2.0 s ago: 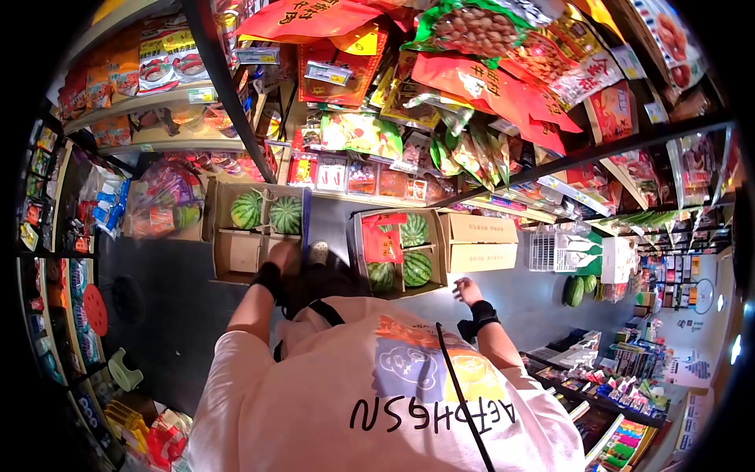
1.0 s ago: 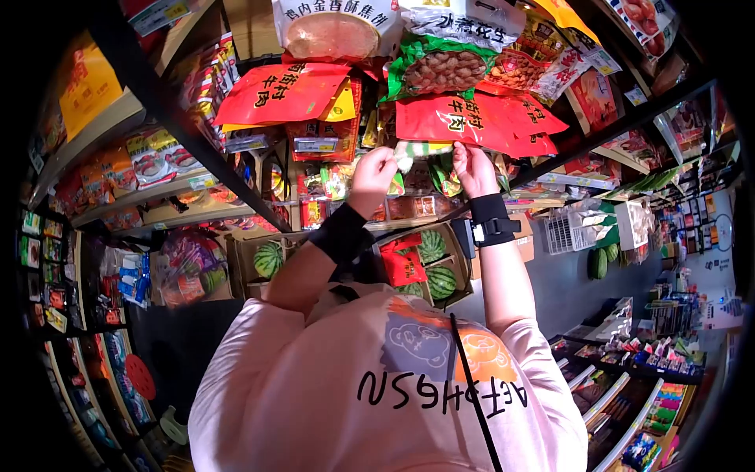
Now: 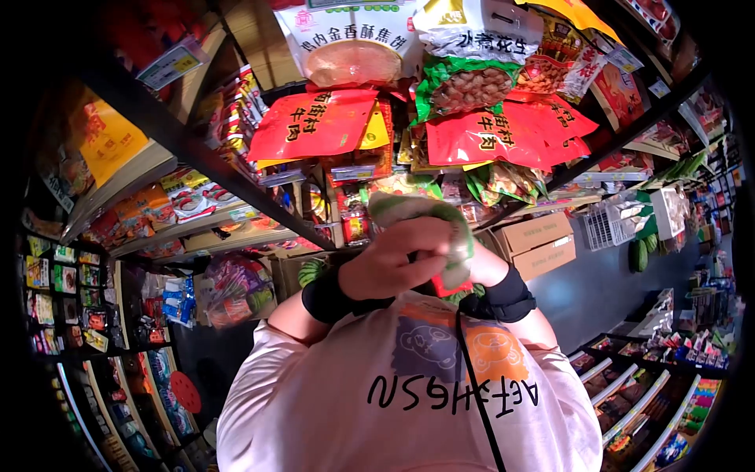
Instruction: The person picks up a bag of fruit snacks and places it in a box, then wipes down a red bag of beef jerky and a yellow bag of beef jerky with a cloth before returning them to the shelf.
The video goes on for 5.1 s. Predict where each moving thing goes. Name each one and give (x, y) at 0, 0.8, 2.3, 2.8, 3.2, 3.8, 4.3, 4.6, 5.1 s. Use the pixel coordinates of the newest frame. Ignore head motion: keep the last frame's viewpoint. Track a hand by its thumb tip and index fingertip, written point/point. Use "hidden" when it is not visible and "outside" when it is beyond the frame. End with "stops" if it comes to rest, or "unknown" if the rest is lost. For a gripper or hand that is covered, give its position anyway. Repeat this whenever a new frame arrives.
green and white striped cloth: (431, 224) (514, 234) (533, 231) (570, 234) (510, 237) (588, 211) (542, 225) (535, 222) (536, 203)
red beef jerky bag: (313, 124) (263, 107) (580, 277) (603, 236) (548, 219) (557, 264) (556, 286) (536, 268) (521, 245)
left hand: (438, 264)/(437, 256) (218, 145)/(233, 145) (576, 286)/(599, 260) (575, 297)/(586, 261) (541, 288)/(557, 276) (538, 302)/(548, 268) (550, 320)/(548, 296) (504, 318)/(503, 271) (489, 294)/(499, 253)
right hand: (426, 256)/(415, 217) (558, 241)/(548, 217) (588, 269)/(557, 255) (602, 280)/(604, 255) (547, 338)/(544, 325) (637, 282)/(644, 258) (576, 319)/(590, 299) (586, 285)/(582, 260) (561, 309)/(567, 254)

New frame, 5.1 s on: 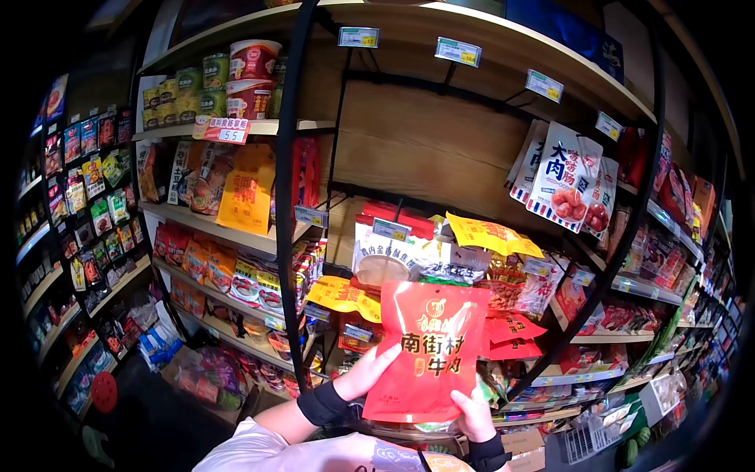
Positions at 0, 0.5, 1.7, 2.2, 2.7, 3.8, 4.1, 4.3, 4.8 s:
green and white striped cloth: (481, 387) (408, 248) (383, 158) (383, 157) (390, 156) (486, 373) (483, 418) (480, 413) (472, 424)
red beef jerky bag: (427, 352) (389, 165) (358, 105) (358, 105) (370, 112) (372, 136) stops
left hand: (398, 347)/(410, 343) (340, 182)/(351, 165) (320, 121)/(324, 110) (321, 119)/(326, 112) (346, 126)/(332, 99) (391, 336)/(397, 331) (443, 348)/(454, 326) (455, 344)/(454, 330) (443, 343)/(439, 340)
right hand: (452, 395)/(459, 367) (420, 195)/(414, 175) (379, 124)/(377, 115) (381, 122)/(377, 116) (390, 130)/(388, 130) (514, 357)/(504, 348) (494, 410)/(488, 405) (497, 406)/(490, 401) (480, 418)/(473, 413)

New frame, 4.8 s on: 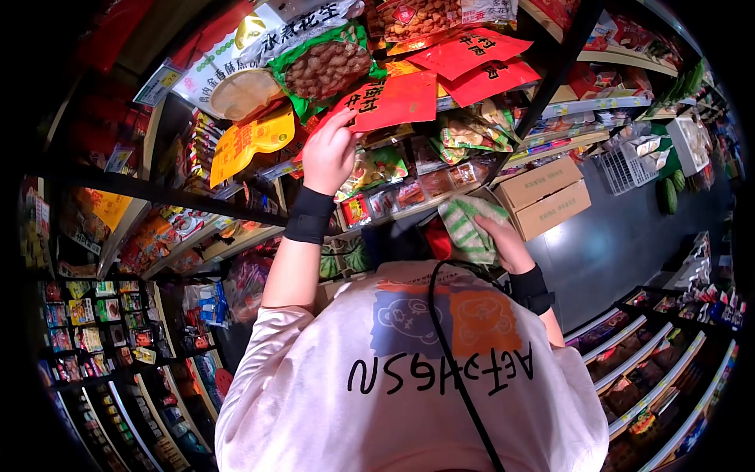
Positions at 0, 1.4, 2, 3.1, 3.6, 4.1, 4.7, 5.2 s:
green and white striped cloth: (472, 228) (379, 183) (316, 162) (395, 195) (297, 221) (341, 183) (258, 211) (283, 252)
red beef jerky bag: (383, 103) (265, 149) (310, 147) (346, 146) (262, 197) (255, 198) (317, 214) (248, 208)
left hand: (358, 134)/(348, 135) (194, 220)/(197, 212) (234, 210)/(239, 204) (288, 226)/(254, 195) (315, 259)/(292, 219) (231, 296)/(263, 234) (235, 253)/(268, 214) (202, 265)/(219, 230)
right hand: (480, 216)/(468, 206) (387, 202)/(367, 175) (340, 216)/(286, 186) (365, 192)/(368, 169) (323, 277)/(292, 257) (354, 222)/(345, 178) (289, 245)/(242, 208) (316, 291)/(291, 270)

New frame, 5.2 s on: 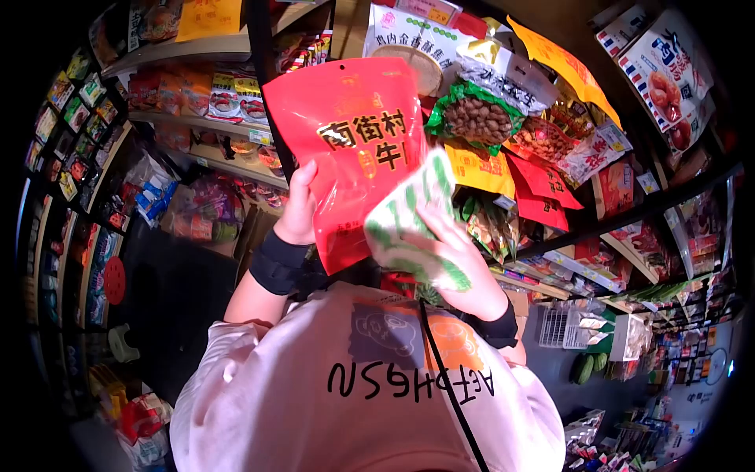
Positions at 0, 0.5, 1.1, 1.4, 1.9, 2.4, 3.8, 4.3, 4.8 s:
green and white striped cloth: (415, 222) (488, 193) outside outside hidden outside (634, 101) (549, 260) (516, 314)
red beef jerky bag: (354, 153) (378, 118) hidden hidden hidden hidden outside stops
red beef jerky bag: (546, 182) (546, 182) (546, 182) (546, 182) (546, 182) (546, 182) (546, 182) (546, 182) (561, 188)
left hand: (306, 161)/(350, 150) (290, 112)/(346, 107) unknown
right hand: (418, 271)/(408, 241) (508, 181)/(466, 156) outside unknown

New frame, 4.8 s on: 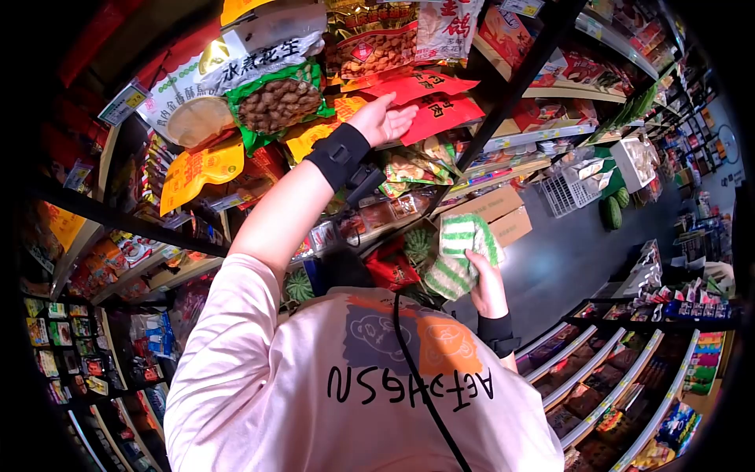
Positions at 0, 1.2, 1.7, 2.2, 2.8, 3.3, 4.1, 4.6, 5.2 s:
green and white striped cloth: (462, 254) (521, 234) (435, 214) (266, 282) (362, 259) (234, 284) (255, 247) (214, 349) (261, 239)
red beef jerky bag: (422, 87) (460, 219) (351, 258) (277, 255) (196, 254) (224, 252) (239, 262) (192, 248) (170, 262)
left hand: (394, 92)/(407, 104) (347, 262)/(386, 231) (301, 267)/(320, 256) (252, 286)/(262, 267) (166, 281)/(186, 260) (196, 286)/(219, 272) (243, 267)/(271, 250) (217, 251)/(234, 240) (142, 288)/(160, 276)
right hand: (470, 253)/(467, 237) (506, 228)/(496, 206) (430, 220)/(419, 197) (298, 327)/(250, 311) (387, 233)/(371, 225) (263, 321)/(217, 313) (254, 301)/(243, 253) (242, 370)/(213, 348) (258, 229)/(243, 205)

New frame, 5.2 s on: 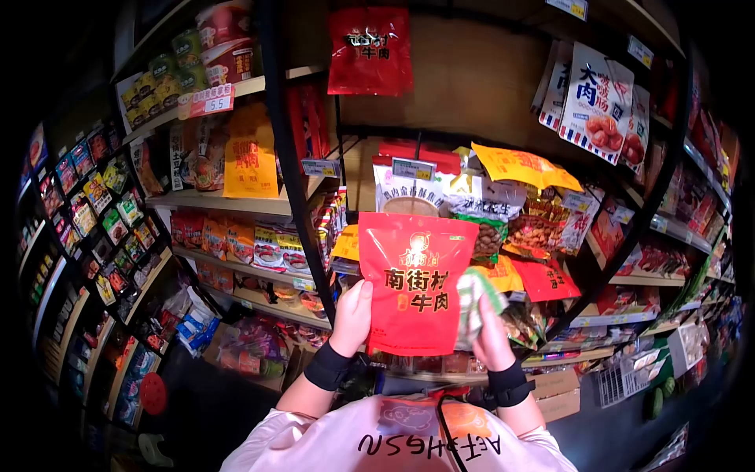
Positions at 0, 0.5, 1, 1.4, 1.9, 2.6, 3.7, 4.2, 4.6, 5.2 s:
green and white striped cloth: (477, 304) (485, 191) (420, 41) (418, 39) (414, 40) (416, 39) (401, 82) (474, 89) (558, 306) (538, 327)
red beef jerky bag: (413, 283) (390, 155) (344, 34) (347, 31) (344, 36) (345, 34) (366, 46) (383, 66) stops
left hand: (369, 283)/(379, 287) (314, 133)/(350, 129) (289, 31)/(316, 28) (298, 23)/(321, 24) (296, 32)/(320, 31) (296, 30)/(317, 28) (382, 64)/(386, 34) (402, 52)/(400, 33) (399, 259)/(408, 251) (464, 336)/(468, 334)
right hand: (487, 296)/(470, 283) (454, 202)/(438, 180) (396, 34)/(387, 47) (397, 31)/(391, 43) (395, 36)/(386, 48) (396, 32)/(385, 43) (397, 70)/(399, 77) (479, 77)/(474, 78) (576, 310)/(576, 295) (555, 316)/(547, 313)

